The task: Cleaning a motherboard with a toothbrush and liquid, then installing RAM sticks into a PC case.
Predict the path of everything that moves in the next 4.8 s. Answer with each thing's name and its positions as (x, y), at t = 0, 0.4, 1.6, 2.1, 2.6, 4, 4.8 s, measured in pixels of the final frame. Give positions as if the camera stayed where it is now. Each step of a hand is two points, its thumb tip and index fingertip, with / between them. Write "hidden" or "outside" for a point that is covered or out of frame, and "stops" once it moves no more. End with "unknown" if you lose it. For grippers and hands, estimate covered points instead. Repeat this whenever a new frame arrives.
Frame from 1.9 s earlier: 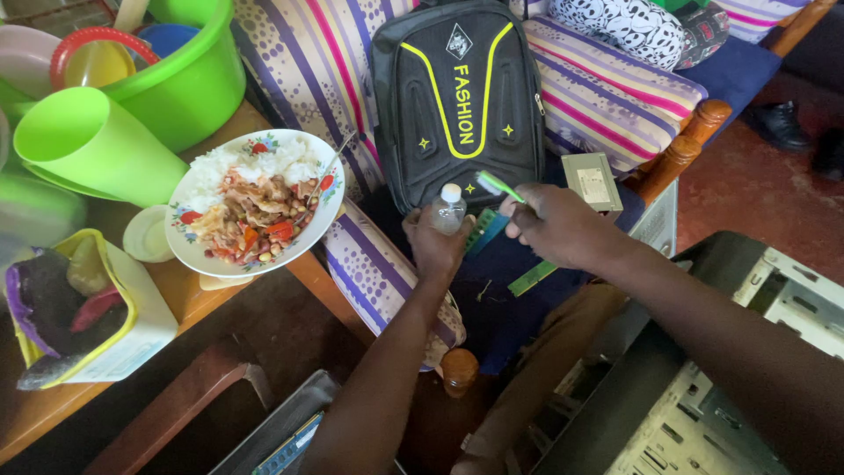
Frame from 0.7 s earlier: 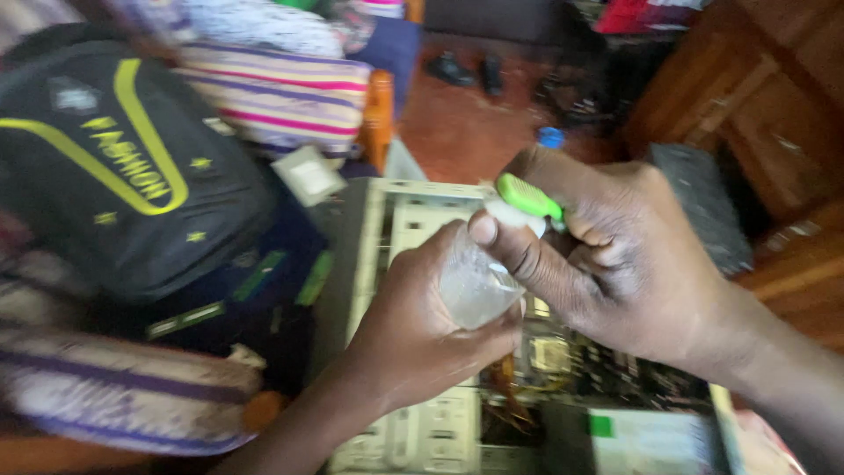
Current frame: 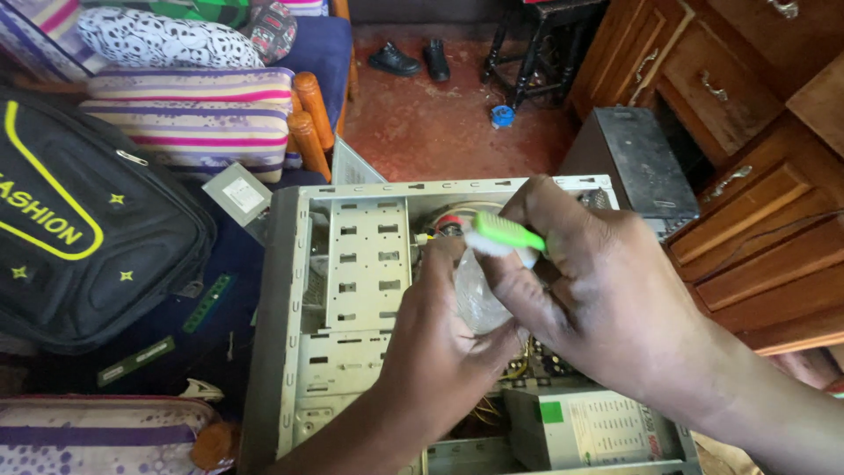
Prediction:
clear plastic bottle: (485, 290) (446, 319) (388, 273) (355, 313) (300, 257) (419, 221) (400, 219)
white bottle cap: (498, 245) (469, 278) (415, 231) (374, 231) hidden hidden hidden
green toothbrush: (525, 239) (495, 276) (440, 261) (459, 286) (410, 304) (496, 221) (513, 206)
left hand: (538, 322)/(497, 256) (486, 361)/(487, 236) (426, 305)/(413, 251) (319, 305)/(397, 252) (284, 269)/(302, 215) (433, 251)/(428, 184) (424, 244)/(409, 181)
right hand: (493, 263)/(509, 252) (459, 291)/(439, 243) (401, 266)/(407, 234) (423, 262)/(369, 268) (389, 323)/(381, 299) (498, 242)/(498, 225) (511, 223)/(508, 205)

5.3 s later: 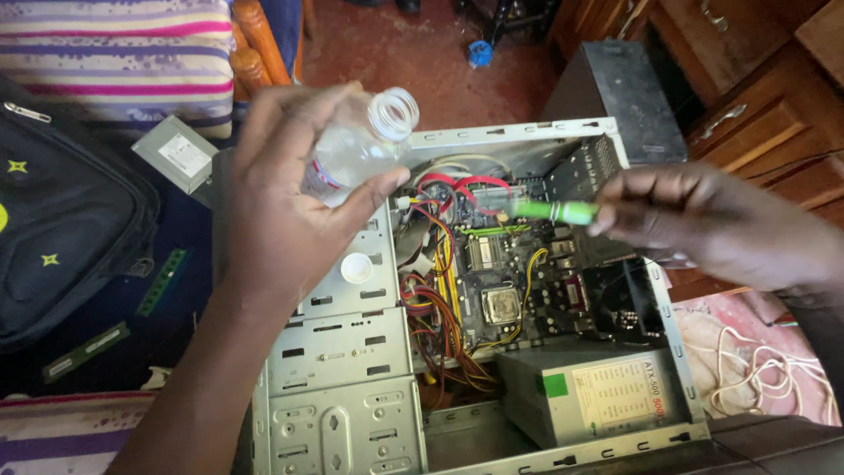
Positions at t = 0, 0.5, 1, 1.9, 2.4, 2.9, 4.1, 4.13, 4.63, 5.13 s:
clear plastic bottle: (356, 148) (351, 150) (451, 147) (507, 179) (509, 183) (505, 185) (515, 212) (517, 212) (514, 208) (501, 203)
green toothbrush: (580, 212) (493, 238) (486, 233) (505, 236) (490, 267) (489, 262) (476, 290) stops
left hand: (404, 171)/(353, 86) (402, 168)/(346, 86) (482, 188)/(457, 120) (526, 221)/(524, 151) (527, 224)/(526, 140) (531, 217)/(522, 145) (520, 250)/(509, 161) (524, 249)/(516, 162) (527, 247)/(526, 175) (517, 237)/(507, 169)
right hand: (612, 231)/(594, 249) (505, 231)/(500, 227) (516, 236)/(492, 216) (520, 234)/(499, 197) (519, 265)/(529, 271) (483, 224)/(471, 201) (451, 239)/(425, 207) (447, 238)/(421, 208) (463, 229)/(471, 239) (432, 206)/(393, 186)

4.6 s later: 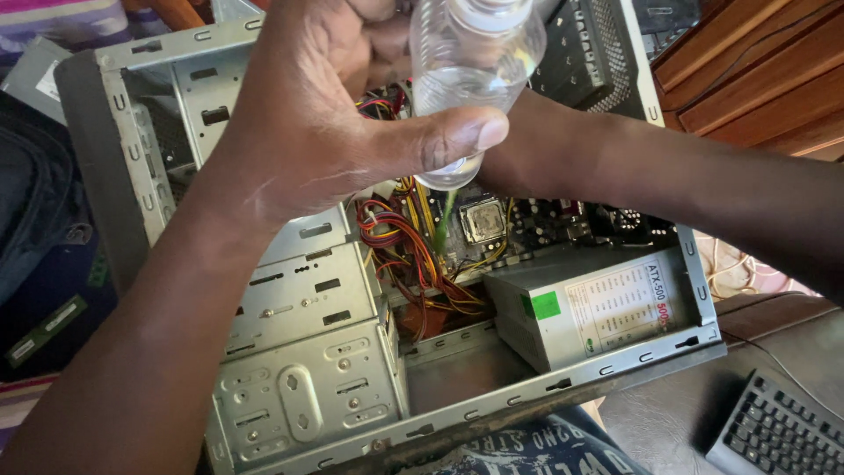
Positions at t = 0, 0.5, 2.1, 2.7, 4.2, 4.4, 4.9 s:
clear plastic bottle: (472, 77) (451, 68) (428, 71) (462, 91) (397, 13) (400, 16) (408, 14)
green toothbrush: (450, 206) (432, 204) (665, 19) (546, 74) (470, 136) (473, 149) (474, 164)
left hand: (496, 136)/(486, 18) (479, 121)/(454, 7) (463, 121)/outside (477, 134)/(483, 18) (441, 61)/outside (441, 63)/outside (449, 68)/outside
right hand: (424, 132)/(435, 145) (355, 92)/(302, 72) (696, 25)/(716, 27) (553, 65)/(590, 57) (485, 115)/(473, 131) (488, 122)/(479, 140) (491, 132)/(487, 150)

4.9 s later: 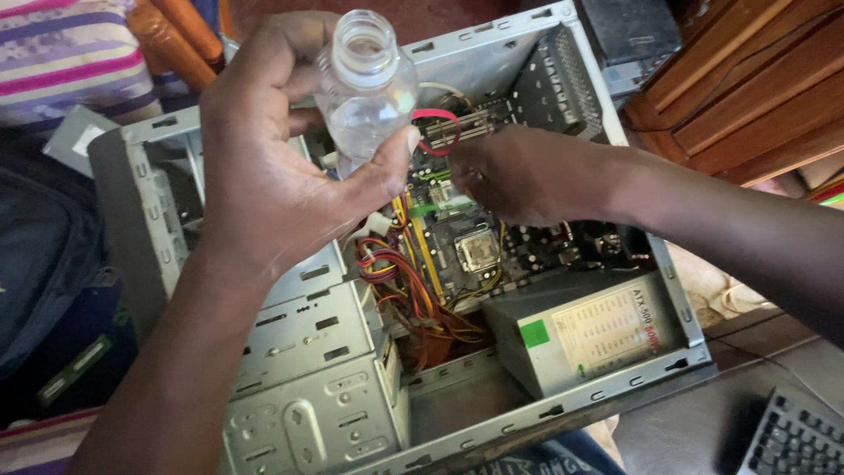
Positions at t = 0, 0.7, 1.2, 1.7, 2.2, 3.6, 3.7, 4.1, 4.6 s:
green toothbrush: (454, 202) (437, 181) (442, 229) (428, 216) (427, 208) (454, 252) (456, 263) (450, 252) (445, 226)
right hand: (467, 172)/(465, 188) (438, 164)/(439, 170) (453, 192)/(443, 205) (434, 195)/(421, 187) (418, 185)/(428, 182) (472, 226)/(471, 237) (462, 232)/(466, 240) (458, 223)/(461, 226) (445, 205)/(446, 206)

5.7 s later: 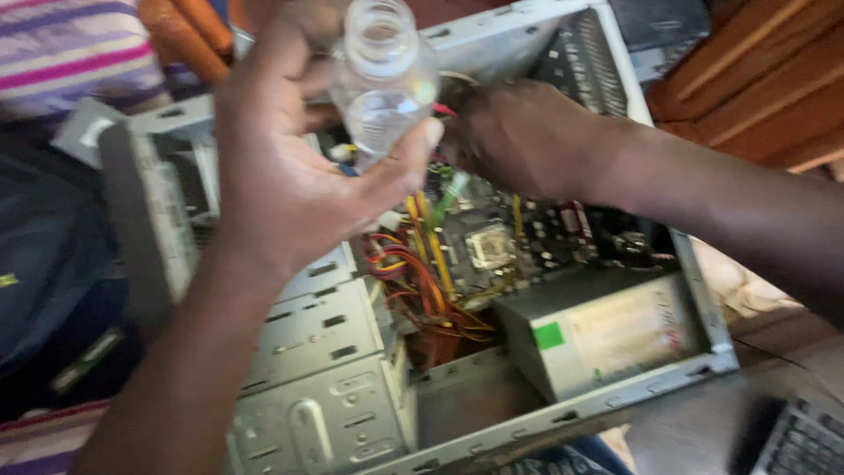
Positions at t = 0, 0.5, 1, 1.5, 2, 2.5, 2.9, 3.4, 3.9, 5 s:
clear plastic bottle: (385, 90) (376, 85) (390, 89) (392, 89) (390, 93) (393, 88) (402, 91) (416, 72) (526, 135) (511, 142)
green toothbrush: (455, 187) (445, 157) (459, 183) (458, 178) (454, 200) (459, 227) (463, 244) (550, 142) (576, 41) (582, 69)
left hand: (427, 123)/(369, 46) (426, 128)/(369, 41) (435, 133)/(380, 47) (434, 134)/(383, 53) (440, 132)/(377, 60) (438, 129)/(391, 61) (443, 131)/(399, 54) (471, 106)/(396, 25) (565, 169)/(511, 95) (582, 155)/(562, 94)
right hand: (447, 150)/(451, 137) (447, 124)/(445, 114) (462, 156)/(466, 156) (456, 143)/(460, 146) (463, 178)/(468, 181) (454, 209)/(470, 213) (458, 219)/(472, 223) (564, 144)/(578, 174) (515, 192)/(503, 143) (515, 215)/(493, 132)

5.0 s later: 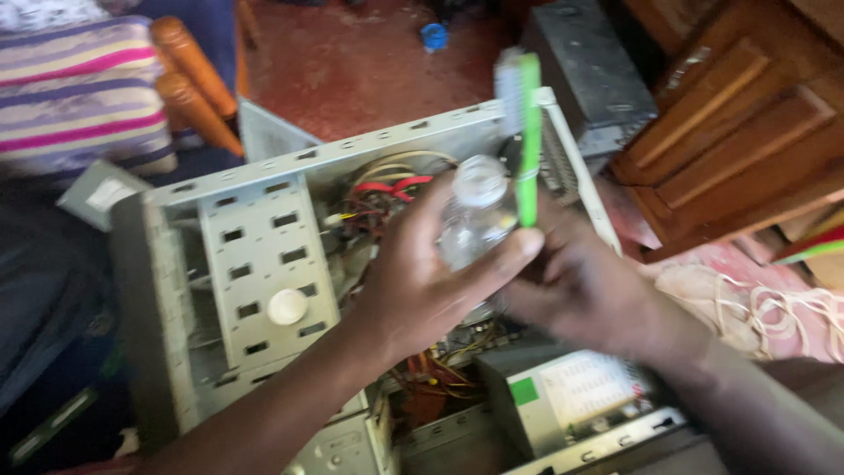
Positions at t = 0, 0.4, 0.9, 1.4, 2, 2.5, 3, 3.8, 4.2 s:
clear plastic bottle: (475, 227) (479, 273) (504, 281) (527, 259) (511, 244) (467, 223) (424, 122) (437, 165) (428, 162)
green toothbrush: (529, 172) (533, 261) (552, 270) (570, 246) (556, 219) (518, 191) (467, 98) (480, 151) (468, 145)
left hand: (529, 242)/(516, 188) (540, 307)/(541, 269) (555, 318)/(544, 269) (572, 296)/(561, 253) (550, 267)/(549, 225) (515, 241)/(517, 198) (472, 123)/(477, 99) (469, 184)/(478, 143) (464, 179)/(463, 151)
right hand: (482, 285)/(463, 215) (512, 360)/(501, 253) (634, 331)/(612, 354) (591, 339)/(591, 353) (628, 302)/(626, 336) (692, 235)/(677, 278) (473, 171)/(489, 169) (487, 271)/(502, 262) (511, 307)/(516, 316)

